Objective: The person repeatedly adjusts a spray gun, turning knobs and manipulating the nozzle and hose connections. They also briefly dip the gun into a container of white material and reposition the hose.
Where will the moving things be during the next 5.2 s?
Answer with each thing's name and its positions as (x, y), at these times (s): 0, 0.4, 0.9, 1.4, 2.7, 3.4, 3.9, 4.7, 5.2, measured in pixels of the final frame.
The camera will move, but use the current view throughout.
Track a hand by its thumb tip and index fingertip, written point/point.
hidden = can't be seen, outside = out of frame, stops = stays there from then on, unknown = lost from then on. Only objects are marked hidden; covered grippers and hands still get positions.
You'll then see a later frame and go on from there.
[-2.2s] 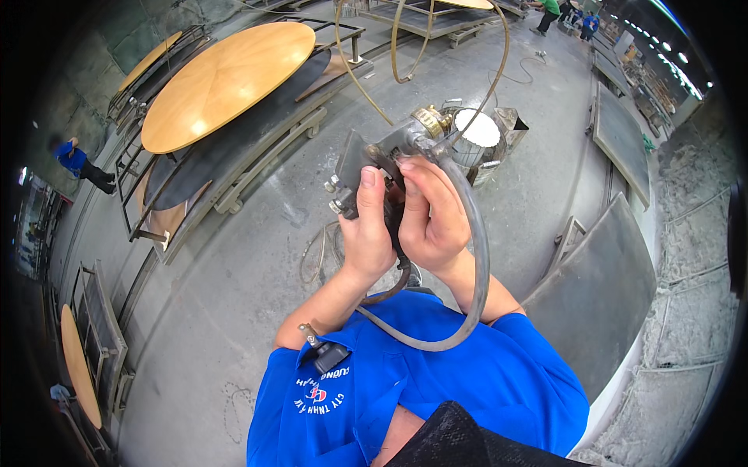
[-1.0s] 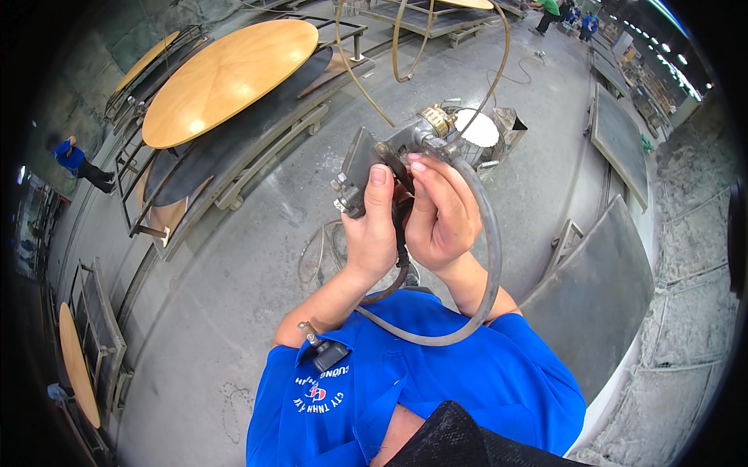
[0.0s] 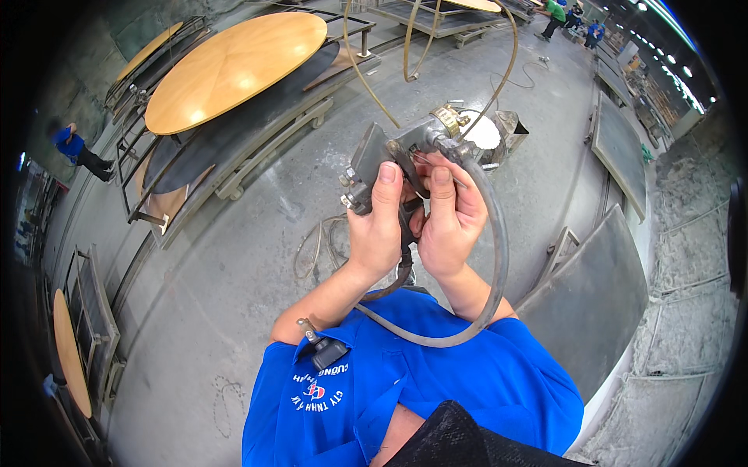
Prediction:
metal spray gun with brass nozzle and hoses: (393, 153) (386, 155) (383, 161) (376, 167) (348, 222) (505, 463) (497, 456) (507, 464) outside
thin metal pin: (425, 165) (413, 164) (405, 171) (403, 178) (545, 269) (600, 446) outside outside outside
left hand: (381, 165)/(413, 163) (377, 166)/(403, 171) (367, 172)/(398, 177) (360, 181)/(391, 178) (353, 251)/(366, 227) (484, 447)/(522, 444) (494, 429)/(512, 438) (504, 434)/(524, 448) (505, 442)/(525, 456)
right hand: (436, 172)/(424, 154) (429, 168)/(410, 155) (410, 191)/(408, 172) (407, 192)/(412, 175) (551, 272)/(544, 266) (600, 441)/(602, 439) outside outside outside

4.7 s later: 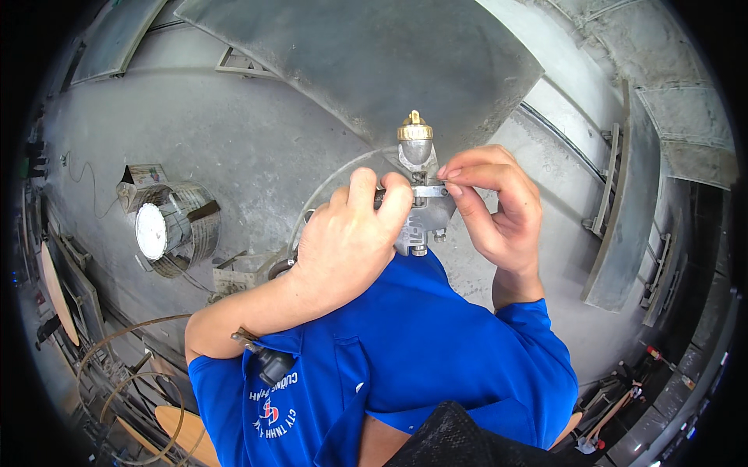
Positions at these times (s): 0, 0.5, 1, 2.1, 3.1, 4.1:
metal spray gun with brass nozzle and hoses: (417, 193) (433, 172) (432, 167) (422, 159) (410, 167) (406, 172)
thin metal pin: (445, 183) (451, 159) (445, 152) hidden hidden hidden
left hand: (373, 217)/(387, 187) (387, 201)/(404, 167) (389, 193)/(403, 157) (380, 173)/(388, 146) (370, 179)/(379, 152) (366, 179)/(376, 155)
right hand: (448, 186)/(451, 178) (454, 164)/(456, 153) (453, 157)/(450, 149) (450, 161)/(429, 146) (439, 159)/(426, 151) (429, 173)/(416, 162)

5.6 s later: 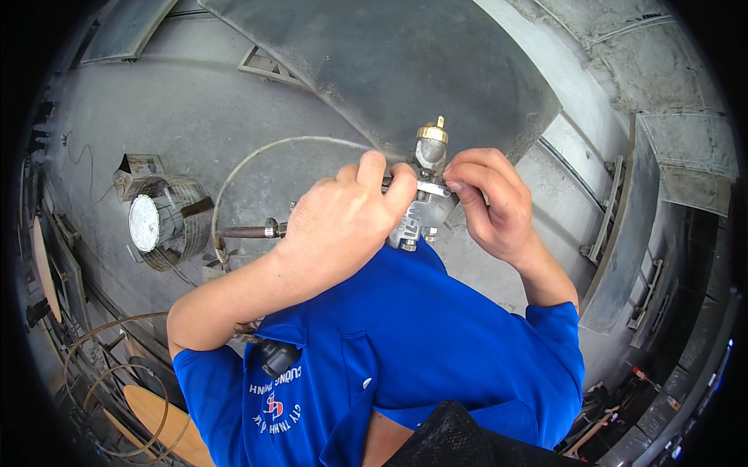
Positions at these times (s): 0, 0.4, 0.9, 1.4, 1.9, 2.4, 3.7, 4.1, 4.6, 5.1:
metal spray gun with brass nozzle and hoses: (425, 191) (426, 192) (424, 190) (424, 193) (423, 192) (427, 193) (424, 226) (417, 218) (420, 218) (422, 214)
thin metal pin: (445, 181) (449, 185) (440, 184) (438, 177) (437, 184) (438, 184) hidden (429, 201) (428, 199) hidden
left hand: (377, 198)/(387, 174) (378, 201)/(387, 179) (377, 201)/(382, 180) (385, 206)/(383, 194) (378, 200)/(376, 194) (381, 201)/(377, 197) (373, 218)/(375, 215) (365, 219)/(367, 213) (368, 218)/(371, 212) (370, 214)/(371, 210)
right hand: (449, 182)/(448, 172) (450, 184)/(451, 177) (446, 185)/(443, 178) (447, 186)/(442, 177) (450, 192)/(439, 182) (447, 188)/(440, 180) (443, 202)/(429, 196) (443, 202)/(436, 200) (441, 201)/(434, 199) (439, 186)/(436, 177)

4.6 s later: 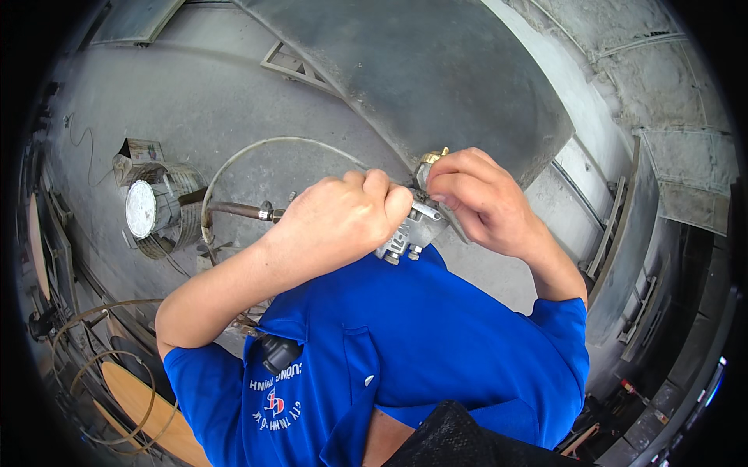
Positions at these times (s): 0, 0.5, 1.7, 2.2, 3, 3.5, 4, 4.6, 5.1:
metal spray gun with brass nozzle and hoses: (418, 212) (421, 209) (416, 212) (418, 210) (252, 96) (182, 83) (106, 98) (107, 124) (111, 124)
thin metal pin: (428, 194) hidden (421, 186) (424, 137) (426, 58) outside outside outside outside
left hand: (367, 211)/(370, 204) (369, 207)/(371, 202) (365, 210)/(372, 198) (371, 205)/(377, 195) (278, 122)/(287, 109) (187, 99)/(221, 81) (112, 110)/(144, 78) (115, 134)/(140, 107) (120, 138)/(151, 107)
right hand: (441, 197)/(434, 194) (439, 181)/(437, 172) (430, 181)/(420, 180) (443, 192)/(433, 186) (419, 53)/(414, 50) outside outside outside outside

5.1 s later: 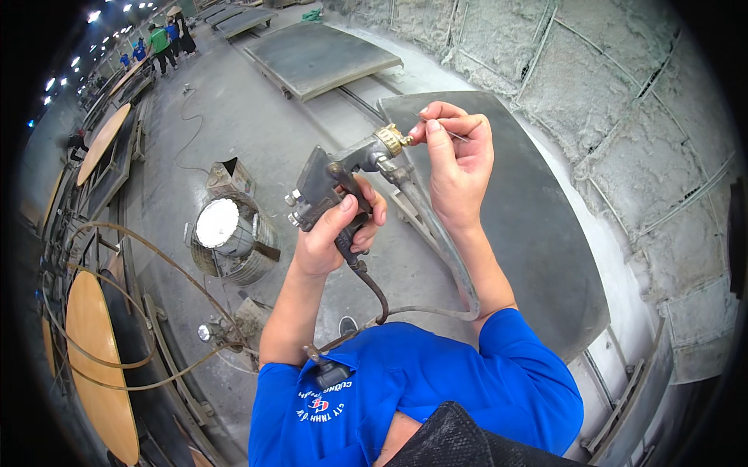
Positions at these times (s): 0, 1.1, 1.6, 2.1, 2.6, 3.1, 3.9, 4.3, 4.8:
metal spray gun with brass nozzle and hoses: (335, 177) (337, 186) (342, 190) (344, 186) (350, 192) (348, 196) (343, 207) (304, 196) (294, 196)
thin metal pin: (444, 130) (408, 148) (415, 147) (412, 148) (414, 150) (413, 153) (418, 168) (358, 211) (331, 209)
left hand: (343, 197)/(369, 194) (353, 205)/(366, 199) (359, 209)/(369, 203) (360, 201)/(369, 196) (367, 211)/(378, 206) (366, 214)/(374, 209) (363, 225)/(369, 218) (325, 217)/(348, 214) (292, 215)/(343, 206)
right hand: (431, 123)/(441, 121) (409, 164)/(411, 150) (423, 161)/(422, 144) (415, 166)/(423, 149) (411, 167)/(418, 150) (416, 174)/(420, 155) (429, 179)/(427, 171) (364, 219)/(365, 207) (331, 226)/(340, 217)

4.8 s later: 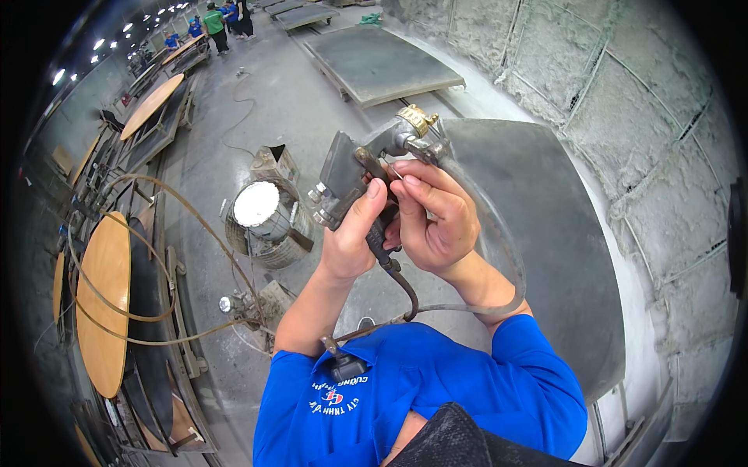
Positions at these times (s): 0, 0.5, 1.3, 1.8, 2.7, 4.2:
metal spray gun with brass nozzle and hoses: (361, 162) (358, 161) (345, 167) stops
thin metal pin: (396, 173) (388, 162) (374, 173) (367, 173) (372, 166) (373, 167)
left hand: (357, 178)/(401, 181) (363, 181)/(399, 180) (355, 190)/(379, 178) (351, 193)/(372, 178) (361, 193)/(381, 176) (354, 192)/(381, 179)
right hand: (391, 191)/(405, 178) (398, 182)/(396, 166) (386, 199)/(384, 178) (375, 198)/(374, 184) (383, 191)/(377, 169) (382, 187)/(382, 173)

